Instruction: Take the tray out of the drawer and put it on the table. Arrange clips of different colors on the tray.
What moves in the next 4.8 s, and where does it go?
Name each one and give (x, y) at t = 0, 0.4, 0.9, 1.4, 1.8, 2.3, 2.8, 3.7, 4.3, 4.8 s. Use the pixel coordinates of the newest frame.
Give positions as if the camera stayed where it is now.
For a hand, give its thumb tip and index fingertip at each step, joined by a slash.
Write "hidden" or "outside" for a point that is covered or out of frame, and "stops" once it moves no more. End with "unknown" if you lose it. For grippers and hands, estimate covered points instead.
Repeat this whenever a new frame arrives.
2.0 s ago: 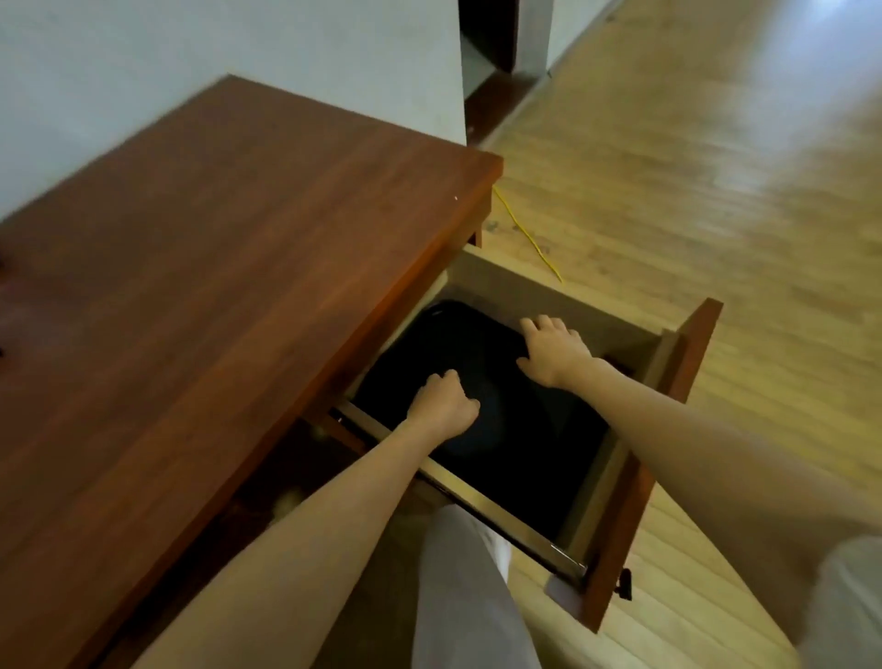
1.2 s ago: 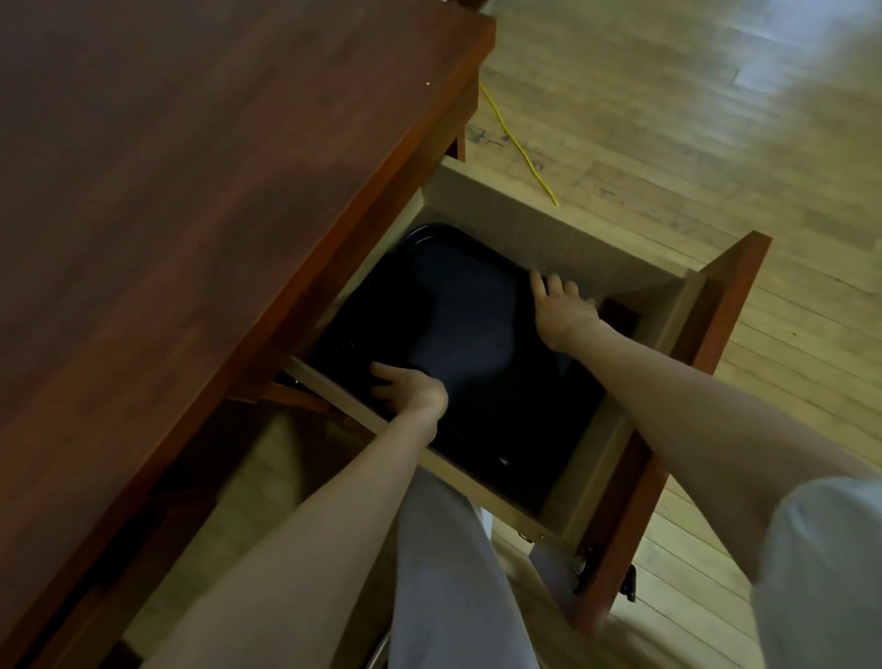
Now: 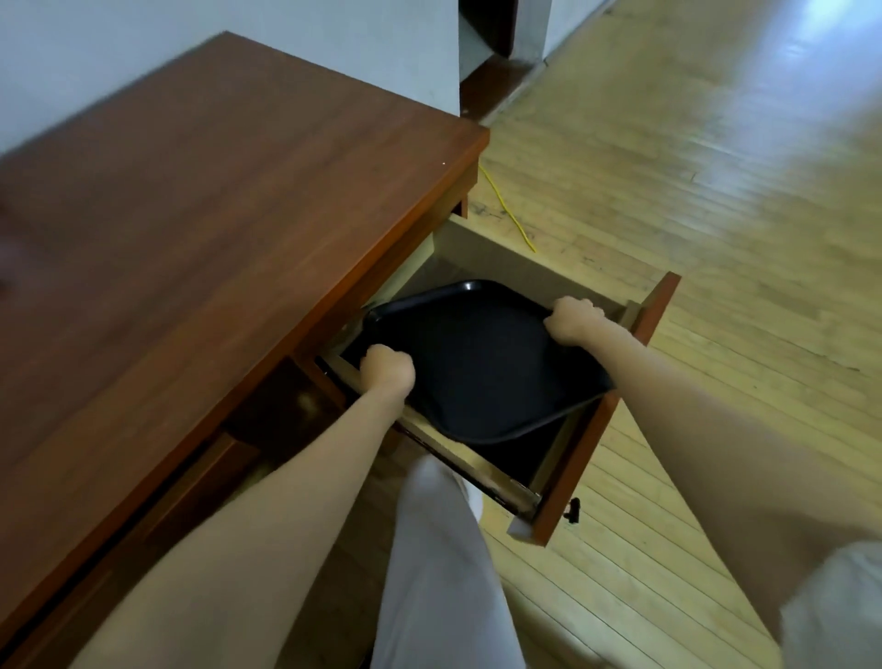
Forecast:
black plastic tray: (480, 359) (478, 399) (437, 442) (96, 490) outside outside outside outside stops
left hand: (391, 362)/(384, 358) (378, 380)/(390, 367) (303, 421)/(289, 374) outside outside outside outside outside outside outside
right hand: (554, 321)/(557, 315) (579, 365)/(588, 352) (578, 432)/(594, 368) (253, 389)/(225, 356) (96, 404)/(75, 392) outside outside outside outside outside

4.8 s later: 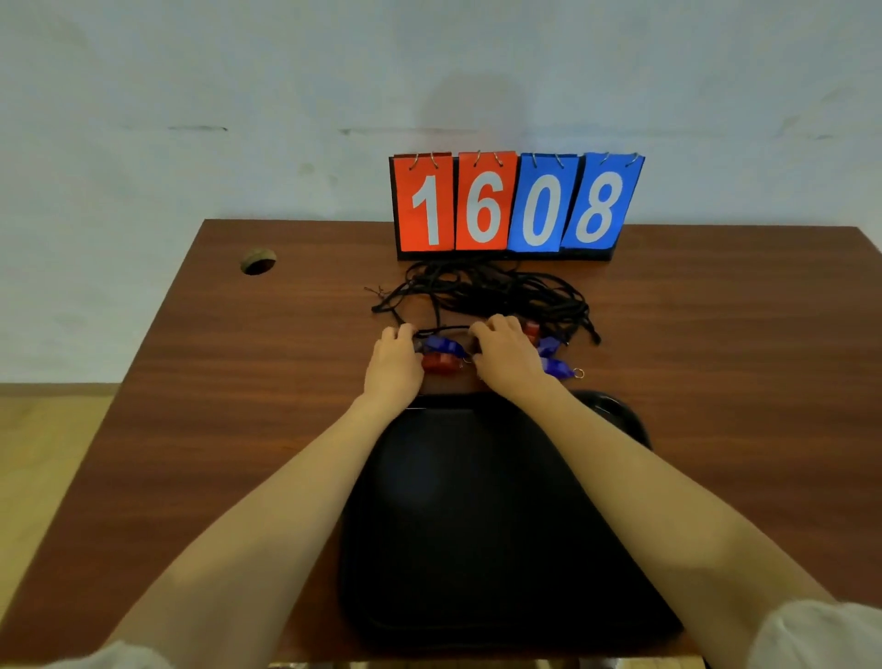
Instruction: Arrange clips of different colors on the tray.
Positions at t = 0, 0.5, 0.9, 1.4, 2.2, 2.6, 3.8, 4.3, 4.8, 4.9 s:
black whistle-shaped clip: hidden (410, 385) (422, 461) (411, 466) (404, 442) (390, 449) (387, 446) (385, 446) (382, 440) (382, 440)
black whistle-shaped clip: (474, 345) (484, 345) (491, 449) (490, 475) (496, 462) (480, 465) (412, 453) (417, 455) hidden hidden
left hand: (416, 351)/(410, 326) (412, 390)/(413, 369) (395, 473)/(442, 451) (398, 477)/(418, 439) (396, 451)/(402, 416) (384, 458)/(391, 421) (385, 447)/(387, 412) (385, 451)/(385, 410) (463, 397)/(467, 368) (457, 384)/(464, 351)
right hand: (475, 347)/(472, 320) (476, 347)/(471, 315) (484, 447)/(470, 423) (490, 473)/(491, 439) (488, 466)/(496, 429) (487, 471)/(472, 430) (408, 451)/(405, 411) (409, 455)/(408, 405) (529, 382)/(522, 354) (522, 378)/(515, 347)

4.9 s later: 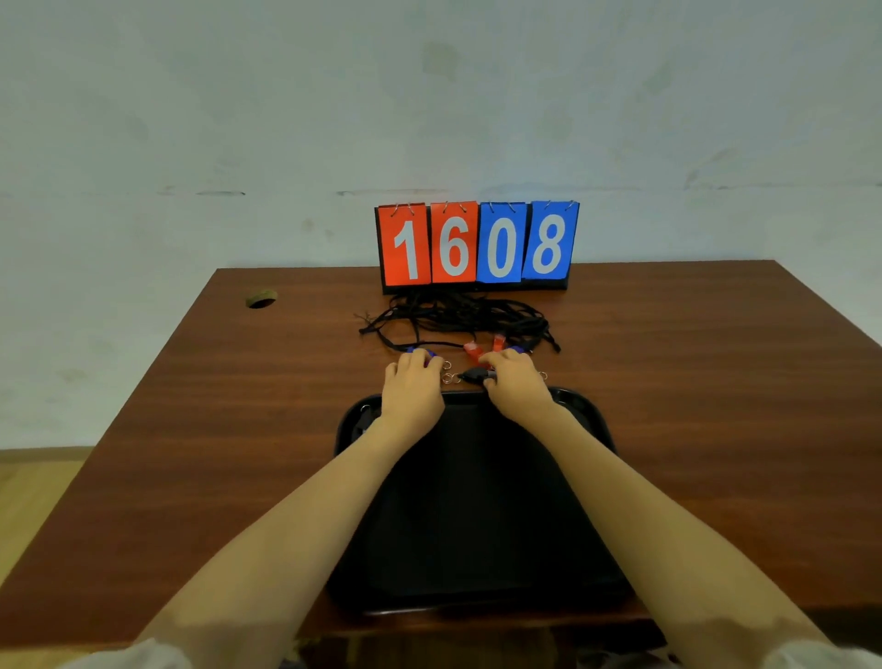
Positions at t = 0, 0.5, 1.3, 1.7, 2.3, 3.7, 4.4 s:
black whistle-shaped clip: (475, 375) (470, 375) (429, 429) (431, 426) (431, 422) hidden hidden
red whistle-shaped clip: (430, 373) (435, 375) (358, 427) (364, 414) (386, 403) (496, 413) (512, 401)
left hand: (432, 379)/(438, 353) (420, 374)/(425, 350) (352, 419)/(359, 413) (377, 420)/(373, 415) (400, 415)/(390, 403) (474, 404)/(460, 378) (469, 351)/(474, 328)
right hand: (490, 374)/(484, 351) (481, 373)/(472, 354) (416, 437)/(424, 411) (429, 430)/(423, 394) (430, 432)/(420, 393) (500, 387)/(489, 380) (503, 399)/(512, 391)

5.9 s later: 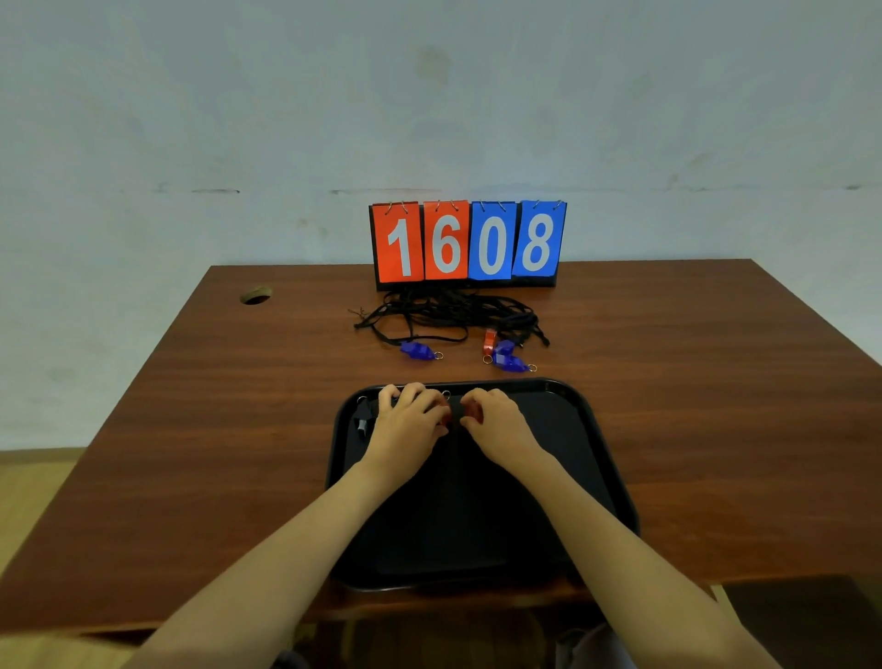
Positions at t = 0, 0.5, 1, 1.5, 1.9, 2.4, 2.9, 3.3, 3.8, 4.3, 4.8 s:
red whistle-shaped clip: (489, 342) (489, 342) (489, 342) (489, 342) (483, 335) (468, 336) (518, 381) (509, 415) (490, 405) (487, 404) (488, 411)
blue whistle-shaped clip: (418, 350) (418, 350) (418, 350) (418, 350) (424, 346) (432, 340) (454, 374) (445, 419) (441, 426) (448, 422) (466, 414)
left hand: (431, 456)/(436, 431) (434, 430)/(431, 412) (441, 420)/(444, 396) (443, 360)/(454, 338) (418, 354)/(428, 336) (429, 344)/(431, 321) (462, 373)/(456, 349) (451, 420)/(451, 401) (444, 434)/(441, 414) (447, 433)/(448, 412) (469, 427)/(461, 399)
right hand: (464, 415)/(462, 396) (454, 409)/(458, 393) (453, 412)/(461, 389) (509, 348)/(505, 336) (477, 341)/(487, 319) (479, 339)/(473, 314) (503, 384)/(517, 378) (501, 415)/(518, 408) (481, 414)/(500, 406) (484, 412)/(497, 407) (492, 394)/(491, 382)

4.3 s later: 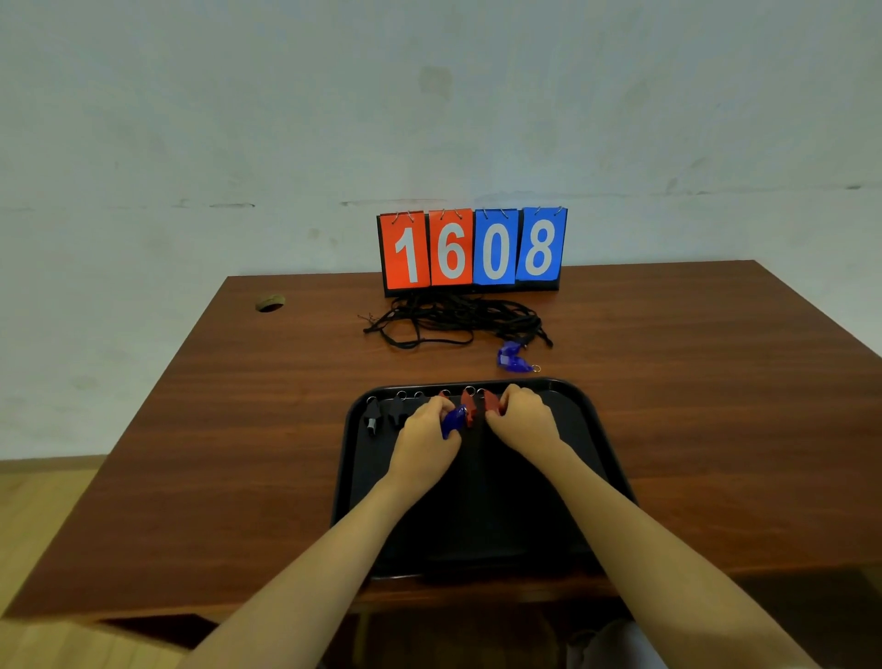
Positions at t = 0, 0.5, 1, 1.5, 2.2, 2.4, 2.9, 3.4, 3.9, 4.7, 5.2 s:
red whistle-shaped clip: (492, 403) (492, 409) (493, 407) (493, 407) (501, 416) (497, 422) (501, 427) (499, 439) (494, 422) (487, 408) (488, 405)
blue whistle-shaped clip: (453, 419) (471, 411) (512, 403) (514, 395) (519, 393) (524, 391) (525, 390) (526, 390) (526, 390) (511, 393) (508, 400)
left hand: (453, 430)/(454, 409) (474, 423)/(466, 397) (491, 412)/(486, 382) (472, 412)/(478, 386) (504, 421)/(507, 392) (496, 431)/(506, 402) (493, 438)/(515, 412) (497, 453)/(513, 430) (490, 424)/(504, 398) (488, 416)/(487, 386) (486, 410)/(493, 379)
right hand: (489, 410)/(501, 406) (496, 391)/(495, 381) (511, 387)/(513, 377) (505, 395)/(523, 386) (510, 395)/(524, 386) (515, 395)/(528, 390) (517, 395)/(528, 392) (516, 393)/(529, 390) (516, 393)/(528, 389) (501, 395)/(511, 393) (515, 377)/(520, 386)

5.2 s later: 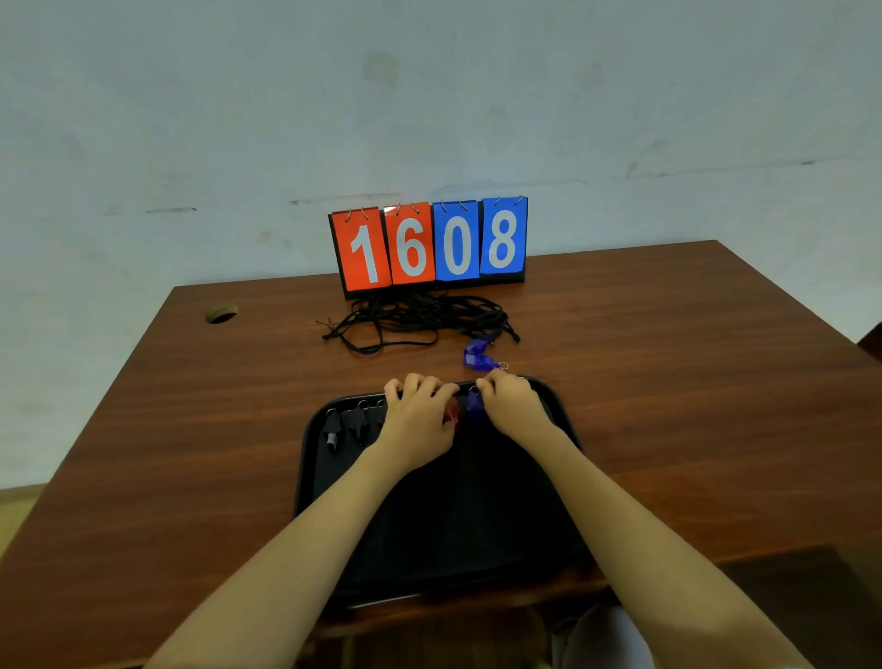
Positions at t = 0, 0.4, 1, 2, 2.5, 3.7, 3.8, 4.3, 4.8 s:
blue whistle-shaped clip: (475, 346) (474, 346) (474, 344) (479, 432) (473, 427) (488, 412) (494, 410) (499, 403) (499, 403)
blue whistle-shaped clip: (481, 361) (480, 359) (513, 351) (529, 401) (513, 402) hidden hidden (521, 386) (520, 387)
left hand: (451, 416)/(457, 382) (463, 344)/(462, 333) (461, 349)/(462, 334) (466, 431)/(477, 407) (465, 428)/(472, 404) (476, 422)/(476, 413) (489, 425)/(485, 416) (484, 421)/(485, 383) (481, 416)/(487, 389)
right hand: (481, 378)/(487, 386) (481, 363)/(484, 346) (511, 352)/(509, 343) (525, 406)/(534, 396) (504, 401)/(515, 408) (490, 396)/(495, 409) (495, 391)/(495, 401) (516, 384)/(531, 382) (515, 381)/(526, 384)

